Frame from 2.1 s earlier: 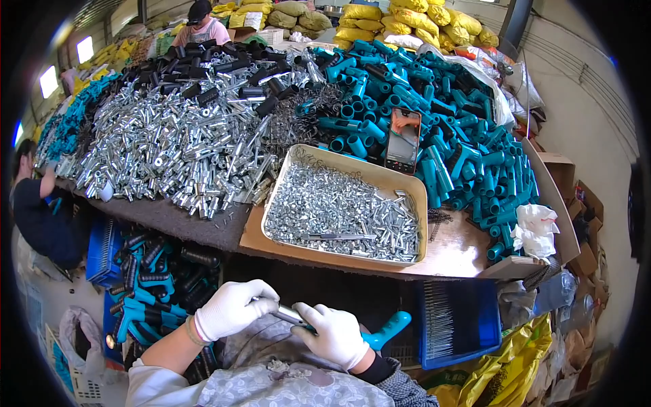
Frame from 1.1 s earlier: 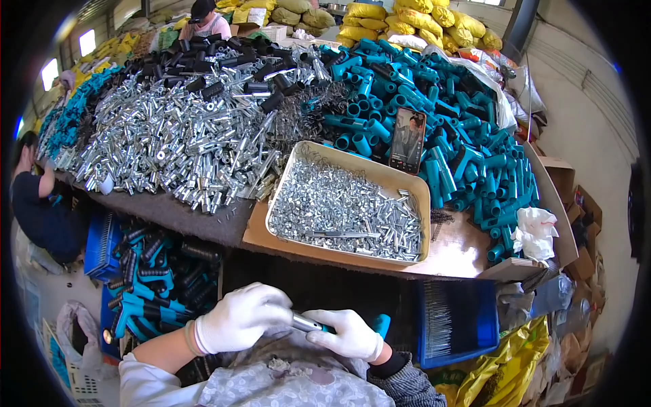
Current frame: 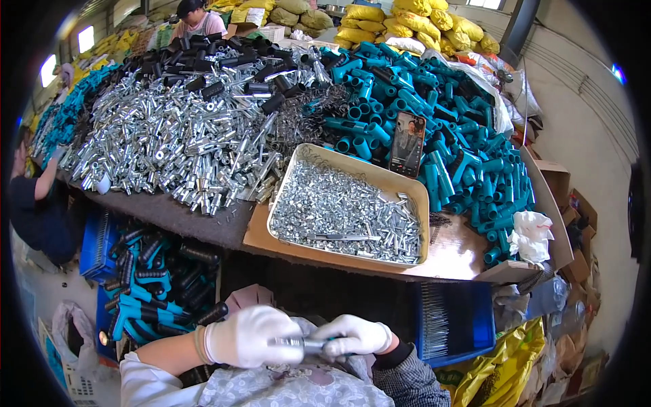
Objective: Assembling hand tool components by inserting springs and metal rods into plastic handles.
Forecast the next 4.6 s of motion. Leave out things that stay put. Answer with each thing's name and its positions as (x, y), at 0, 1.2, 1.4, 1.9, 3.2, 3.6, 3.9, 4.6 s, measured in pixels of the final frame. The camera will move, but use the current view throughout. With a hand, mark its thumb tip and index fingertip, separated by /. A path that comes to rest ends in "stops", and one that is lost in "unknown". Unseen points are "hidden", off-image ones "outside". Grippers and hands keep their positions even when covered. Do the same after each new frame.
teal tool handle with metal barrel: (323, 347) (283, 318) (285, 317) (309, 306) (243, 283) (149, 298) (166, 322) hidden
left hand: (287, 352)/(299, 347) (284, 334)/(282, 310) (286, 328)/(285, 309) (312, 317)/(305, 299) (235, 305)/(229, 275) (147, 318)/(140, 293) (170, 332)/(159, 316) (248, 199)/(250, 188)
right hand: (320, 351)/(309, 343) (294, 300)/(294, 294) (294, 311)/(296, 303) (301, 289)/(301, 284) (340, 291)/(333, 289) (328, 303)/(320, 304) (384, 286)/(371, 281) (360, 112)/(363, 109)

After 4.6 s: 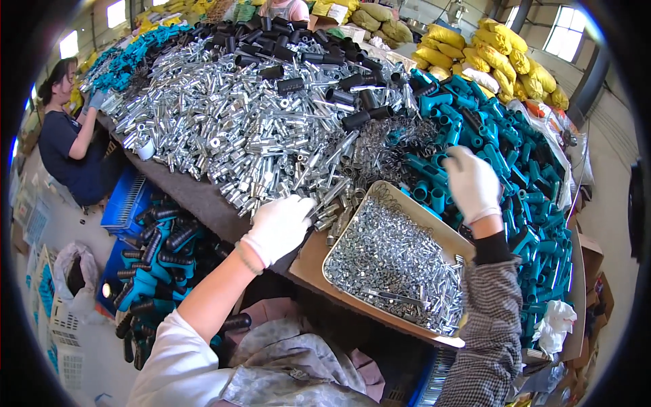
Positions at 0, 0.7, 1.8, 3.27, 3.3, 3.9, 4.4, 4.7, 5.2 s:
slotted metal plunger with narrow stem: hidden (283, 208) (275, 242) (283, 226) (284, 225) (284, 235) hidden hidden hidden
left hand: (308, 219)/(313, 207) (282, 202)/(282, 197) (267, 231)/(273, 233) (282, 217)/(284, 218) (280, 218)/(283, 218) (285, 231)/(283, 231) (293, 232)/(294, 230) (289, 233)/(292, 229) (286, 236)/(287, 232)
right hand: (452, 162)/(453, 158) (400, 166)/(397, 166) (308, 120)/(306, 119) (322, 209)/(321, 207) (322, 212)/(320, 209) (345, 119)/(342, 115) (333, 85)/(332, 84) (335, 79)/(341, 79) (332, 82)/(339, 78)

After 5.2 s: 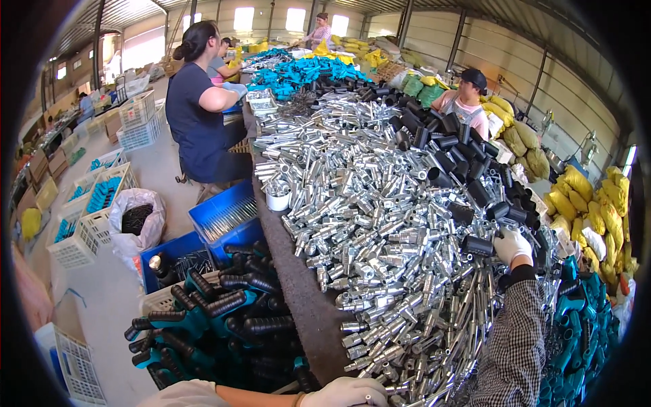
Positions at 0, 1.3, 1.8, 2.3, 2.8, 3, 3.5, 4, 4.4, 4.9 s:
left hand: outside/(381, 406) (383, 392)/(383, 392) (381, 392)/(381, 390) (382, 386)/(385, 386) (352, 395)/(363, 398) outside outside unknown
right hand: (494, 237)/(499, 232) (519, 327)/(526, 313) (503, 281)/(501, 282) (495, 281)/(498, 279) outside outside outside outside outside outside

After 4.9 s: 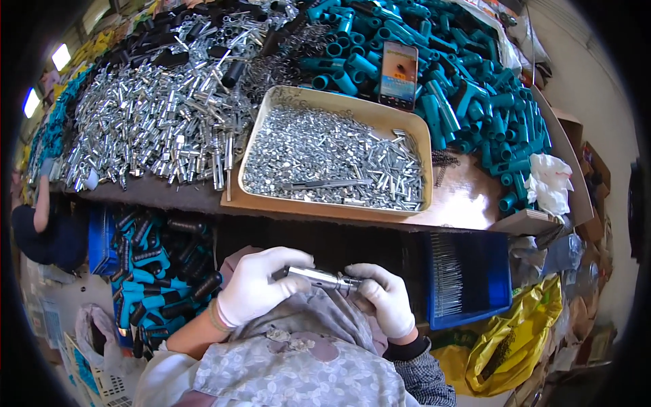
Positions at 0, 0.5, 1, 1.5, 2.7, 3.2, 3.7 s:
slotted metal plunger with narrow stem: (300, 274) (299, 290) (308, 289) (302, 293) (298, 273) (273, 274) (273, 292)
metal sleeve tube: (325, 279) (323, 289) (328, 293) (321, 294) (317, 256) (295, 258) (300, 284)
small coil spring: (351, 284) (345, 287) (348, 292) (333, 293) (333, 242) (313, 243) (321, 278)
thin metal rod: hidden hidden hidden hidden (337, 276) (314, 283) (355, 273)
left hand: (304, 284)/(307, 259) (312, 303)/(313, 284) (310, 304)/(318, 284) (306, 307)/(306, 291) (305, 287)/(298, 256) (283, 283)/(276, 256) (285, 301)/(283, 281)
right hand: (357, 285)/(345, 273) (364, 274)/(337, 271) (347, 295)/(333, 285) (431, 279)/(430, 277) (350, 274)/(348, 265) (326, 286)/(322, 282) (374, 271)/(373, 268)

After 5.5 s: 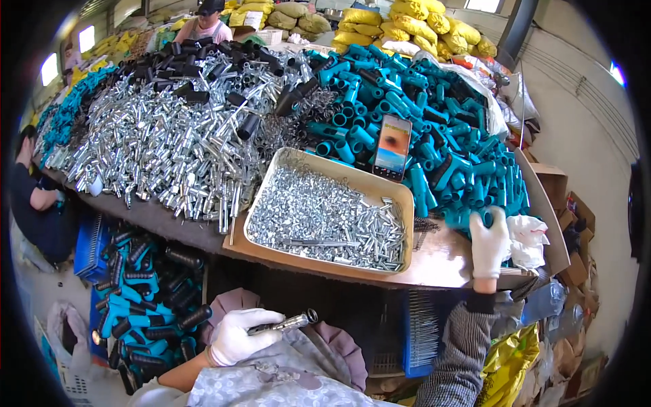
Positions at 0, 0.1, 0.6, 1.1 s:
slotted metal plunger with narrow stem: (273, 327) (281, 327) (281, 332) (274, 354)
metal sleeve tube: (297, 322) (309, 323) (310, 327) hidden
teal plastic handle shell: (474, 219) (457, 255) (358, 329) (313, 353)
left hand: (280, 337)/(281, 319) (288, 337)/(289, 319) (291, 342)/(293, 325) (291, 369)/(299, 343)
right hand: (471, 216)/(480, 213) (458, 244)/(466, 244) (358, 341)/(359, 318) (313, 359)/(308, 338)

